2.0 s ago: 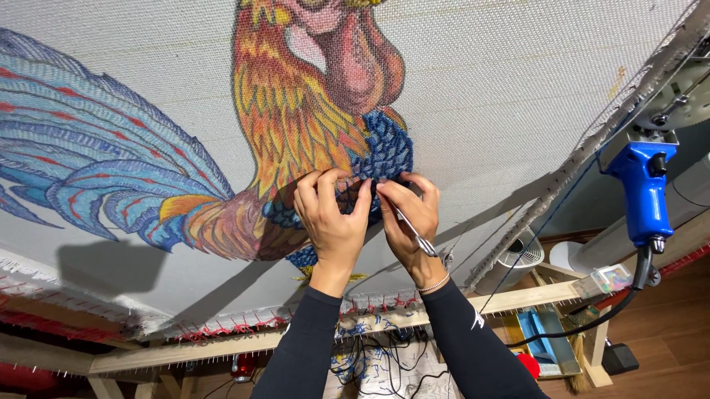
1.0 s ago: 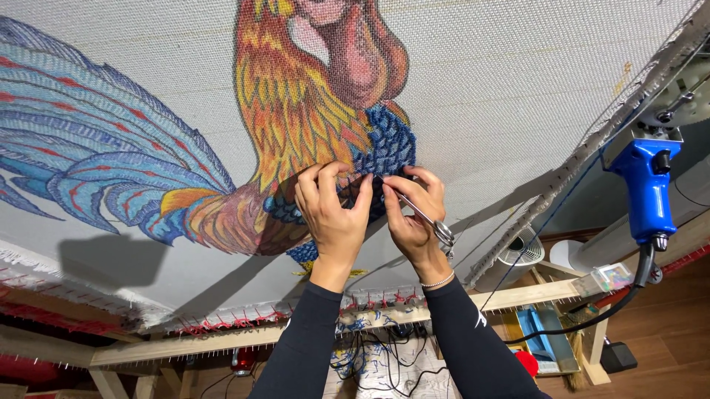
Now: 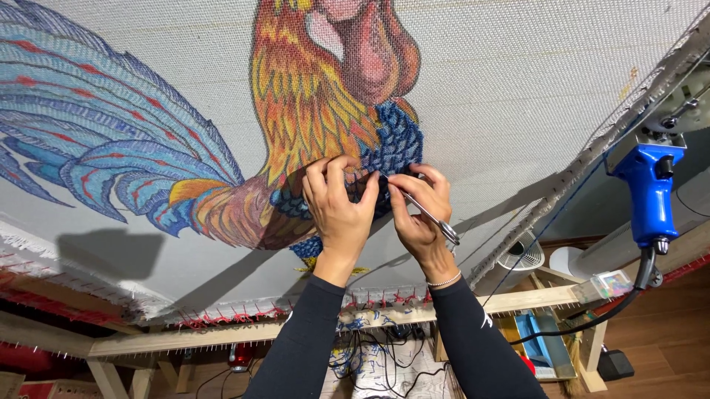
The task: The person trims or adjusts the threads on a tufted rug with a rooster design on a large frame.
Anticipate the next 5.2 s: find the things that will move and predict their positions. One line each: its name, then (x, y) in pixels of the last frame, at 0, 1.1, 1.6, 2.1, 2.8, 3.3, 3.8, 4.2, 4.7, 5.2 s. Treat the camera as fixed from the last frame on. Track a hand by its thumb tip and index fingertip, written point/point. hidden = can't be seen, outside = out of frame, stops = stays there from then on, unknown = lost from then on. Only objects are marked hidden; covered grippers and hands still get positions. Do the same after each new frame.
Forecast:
small silver scissors: (432, 218) (426, 219) (429, 216) (431, 217) (429, 214) (430, 215) (427, 213) (422, 210) (414, 217) (406, 213)
left hand: (376, 174)/(351, 161) (375, 174)/(350, 160) (375, 172)/(350, 160) (376, 172)/(350, 161) (375, 171)/(350, 159) (374, 171)/(348, 160) (373, 171)/(346, 159) (373, 172)/(347, 159) (361, 176)/(347, 163) (359, 174)/(342, 159)
right hand: (391, 186)/(392, 179) (387, 181)/(388, 174) (388, 183)/(391, 175) (391, 183)/(393, 177) (390, 182)/(391, 175) (390, 182)/(391, 177) (387, 184)/(388, 176) (384, 180)/(385, 172) (379, 184)/(380, 178) (370, 178)/(370, 172)

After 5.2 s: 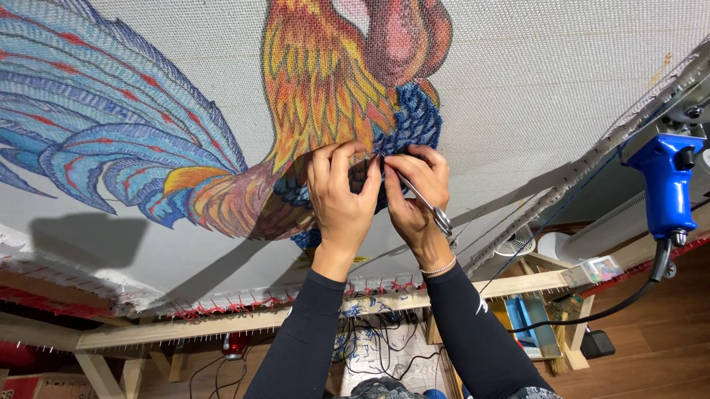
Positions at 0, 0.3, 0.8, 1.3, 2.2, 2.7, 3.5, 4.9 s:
small silver scissors: (426, 203) (428, 202) (424, 197) (432, 201) (428, 196) (435, 201) (422, 198) (442, 193)

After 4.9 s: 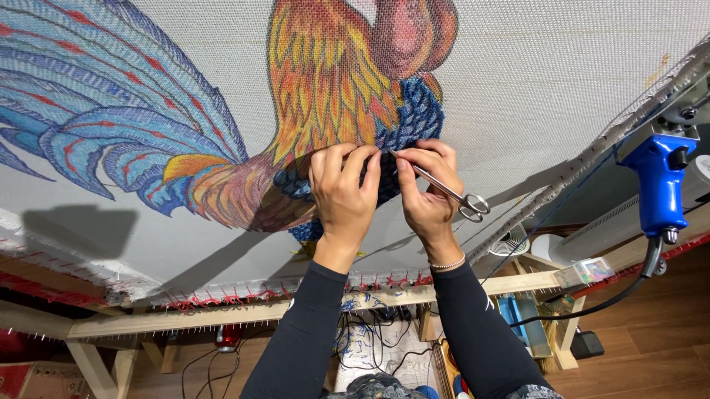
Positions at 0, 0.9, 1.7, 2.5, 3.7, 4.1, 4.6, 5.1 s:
small silver scissors: (447, 191) (432, 190) (427, 195) (414, 193) (430, 194) stops
left hand: (378, 156)/(372, 150) (358, 162)/(357, 151) (373, 152)/(361, 146) (369, 157)/(363, 140) (376, 154)/(371, 139) stops
right hand: (400, 161)/(401, 153) (387, 160)/(387, 154) (385, 161)/(387, 154) (382, 156)/(380, 148) (389, 160)/(393, 155) stops

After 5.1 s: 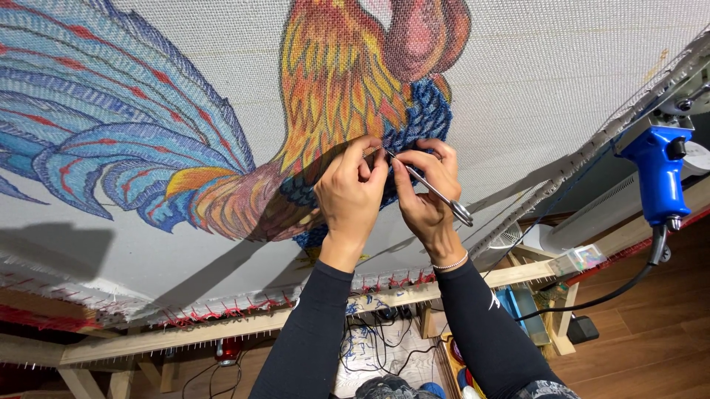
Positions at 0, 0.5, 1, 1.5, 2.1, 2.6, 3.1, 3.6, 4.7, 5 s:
small silver scissors: (437, 192) (438, 193) (433, 193) (435, 197) (437, 195) (436, 194) (453, 194) (447, 193) (443, 191) (439, 189)
right hand: (394, 162)/(398, 156) (395, 163)/(399, 158) (390, 159)/(394, 153) (393, 163)/(397, 157) (394, 161)/(400, 156) (395, 159)/(399, 155) (410, 164)/(414, 159) (404, 160)/(408, 154) (397, 154)/(404, 147) (395, 151)/(402, 142)

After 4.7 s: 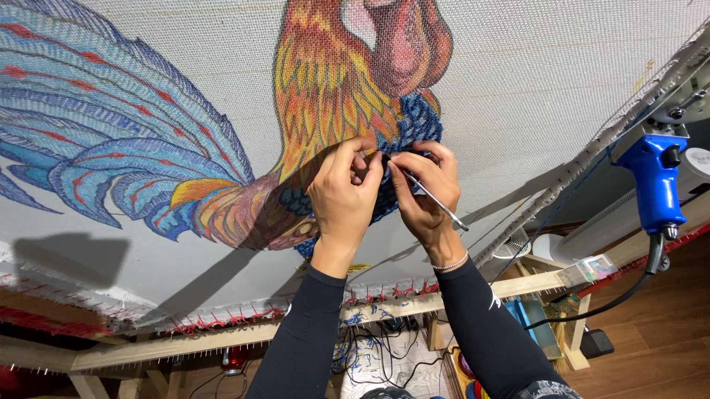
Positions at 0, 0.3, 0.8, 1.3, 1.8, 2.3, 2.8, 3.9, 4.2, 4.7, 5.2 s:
small silver scissors: (435, 201) (431, 199) (444, 208) (440, 206) (434, 202) (436, 201) (437, 201) (495, 195) (453, 204) (443, 204) (448, 200)
left hand: (378, 156)/(367, 142) (378, 155)/(367, 143) (377, 159)/(366, 149) (382, 163)/(359, 142) (379, 157)/(354, 139) (380, 157)/(355, 138) (378, 157)/(355, 139) (363, 158)/(363, 153) (374, 181)/(362, 178) (382, 166)/(372, 159) (386, 163)/(372, 156)
right hand: (390, 165)/(396, 158) (388, 162)/(393, 154) (394, 172)/(399, 163) (395, 171)/(399, 163) (390, 166)/(394, 159) (391, 163)/(394, 158) (392, 166)/(395, 159) (443, 167)/(449, 160) (408, 174)/(413, 169) (393, 172)/(398, 166) (397, 166)/(404, 161)

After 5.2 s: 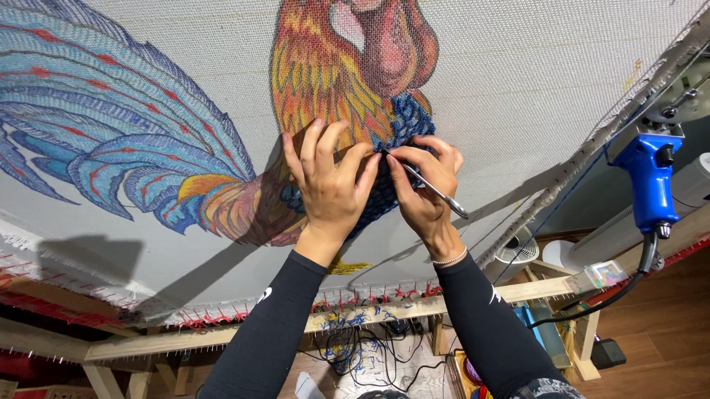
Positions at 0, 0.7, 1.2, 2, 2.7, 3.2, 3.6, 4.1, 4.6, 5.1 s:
small silver scissors: (436, 192) (436, 188) (433, 186) (432, 184) stops
left hand: (378, 157)/(364, 149) (376, 147)/(351, 121) (373, 143)/(350, 119) stops

